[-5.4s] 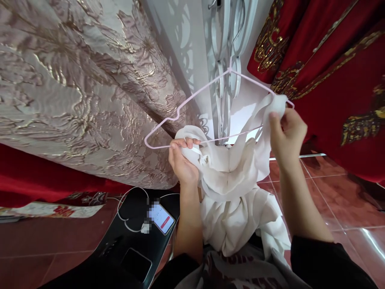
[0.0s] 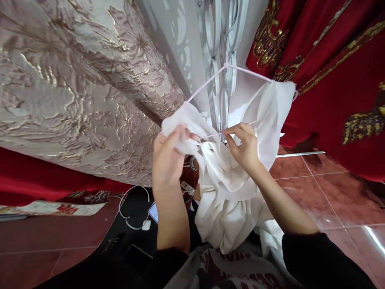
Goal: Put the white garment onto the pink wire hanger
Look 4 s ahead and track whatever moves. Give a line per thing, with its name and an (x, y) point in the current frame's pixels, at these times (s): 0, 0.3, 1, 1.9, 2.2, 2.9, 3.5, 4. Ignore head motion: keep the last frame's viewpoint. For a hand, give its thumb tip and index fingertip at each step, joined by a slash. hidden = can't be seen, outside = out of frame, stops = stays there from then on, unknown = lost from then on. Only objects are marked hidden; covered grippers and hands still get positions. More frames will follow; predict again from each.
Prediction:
white garment: (232, 178) (229, 179) (229, 185) (229, 190) (226, 186) (228, 184) (239, 175) (229, 175)
pink wire hanger: (229, 102) (228, 104) (221, 107) (230, 104) (235, 103) (233, 105) (226, 102) (227, 97)
left hand: (178, 125)/(179, 127) (151, 140)/(154, 138) (173, 140)/(182, 144) (180, 138)/(187, 142) (169, 150)/(170, 147) (184, 112)/(180, 128) (182, 115)/(180, 123) (186, 127)/(173, 110)
right hand: (228, 135)/(222, 136) (230, 138)/(221, 136) (261, 115)/(266, 122) (270, 126)/(256, 130) (249, 131)/(242, 133) (246, 139)/(238, 142) (299, 83)/(288, 86) (287, 78)/(289, 89)

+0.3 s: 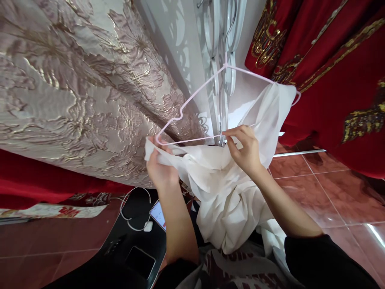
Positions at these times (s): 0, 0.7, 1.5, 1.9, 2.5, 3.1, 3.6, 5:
white garment: (230, 178) (230, 184) (231, 189) (228, 186) (229, 183) (240, 174) (230, 174) (232, 178)
pink wire hanger: (227, 104) (221, 106) (230, 104) (235, 103) (233, 105) (226, 101) (227, 97) (230, 101)
left hand: (152, 141)/(155, 139) (174, 141)/(183, 144) (181, 138)/(187, 142) (170, 150)/(170, 147) (184, 112)/(181, 128) (183, 115)/(181, 124) (187, 127)/(174, 110) (174, 113)/(180, 116)
right hand: (230, 138)/(221, 136) (260, 114)/(266, 121) (270, 125)/(256, 128) (249, 130)/(242, 132) (247, 138)/(239, 141) (298, 82)/(287, 85) (286, 77)/(289, 88) (223, 132)/(222, 136)

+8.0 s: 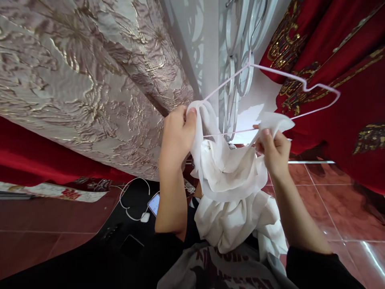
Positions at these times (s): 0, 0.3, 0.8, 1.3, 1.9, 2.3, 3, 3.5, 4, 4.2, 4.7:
white garment: (233, 186) (240, 179) (237, 177) (230, 173) (230, 178) (230, 179) (234, 183) (237, 183) (235, 180) (237, 180) (238, 192)
pink wire hanger: (254, 100) (253, 99) (239, 100) (238, 97) (242, 101) (240, 100) (228, 108) (232, 107) (234, 106) (235, 107) (242, 106)
left hand: (196, 112)/(195, 116) (194, 115)/(197, 118) (181, 109)/(183, 112) (188, 118)/(180, 110) (201, 124)/(180, 117) (152, 142)/(138, 135) (170, 131)/(186, 138) (177, 134)/(191, 139) (182, 136)/(196, 141) (179, 133)/(193, 138) (187, 133)/(199, 140)
right hand: (268, 129)/(256, 129) (338, 99)/(324, 101) unknown

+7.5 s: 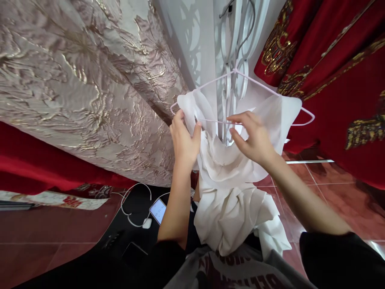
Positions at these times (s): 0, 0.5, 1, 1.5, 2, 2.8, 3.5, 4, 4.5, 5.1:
white garment: (236, 177) (237, 178) (235, 180) (236, 182) (238, 184) (241, 184) (233, 190) (235, 189) (240, 179) (232, 177)
pink wire hanger: (238, 100) (242, 103) (241, 104) (238, 106) (232, 108) (233, 109) (254, 103) (249, 106) (235, 107) (233, 101)
left hand: (199, 125)/(187, 111) (196, 121)/(195, 118) (200, 126)/(197, 125) (148, 117)/(155, 120) (183, 136)/(186, 136) (179, 136)/(183, 139) (180, 139)/(188, 137) (199, 115)/(205, 123) (182, 108)/(170, 127) (187, 107)/(184, 110)
right hand: (234, 129)/(229, 122) (236, 133)/(227, 132) (235, 135)/(225, 134) (237, 138)/(227, 138) (255, 135)/(251, 127) (349, 92)/(345, 106) (258, 128)/(255, 134) (251, 133)/(246, 138) (319, 97)/(307, 98) unknown

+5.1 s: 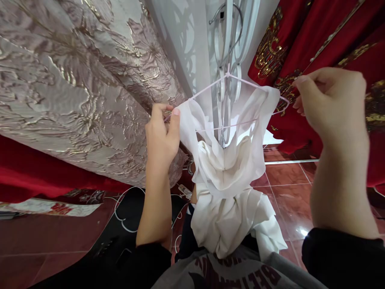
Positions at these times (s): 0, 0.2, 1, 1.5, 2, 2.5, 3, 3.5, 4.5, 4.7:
white garment: (227, 178) (229, 179) (229, 180) (228, 183) (225, 181) (226, 189) (227, 189) (234, 187) (224, 188) (227, 187)
pink wire hanger: (227, 103) (230, 103) (232, 107) (228, 109) (228, 108) (222, 110) (222, 111) (221, 111) (241, 110) (241, 111)
left hand: (181, 109)/(178, 112) (190, 129)/(175, 121) (197, 125)/(190, 121) (184, 129)/(185, 135) (145, 138)/(143, 138) (180, 134)/(183, 141) (180, 137)/(184, 143) (179, 136)/(184, 142) (154, 117)/(182, 121) (192, 114)/(198, 131)

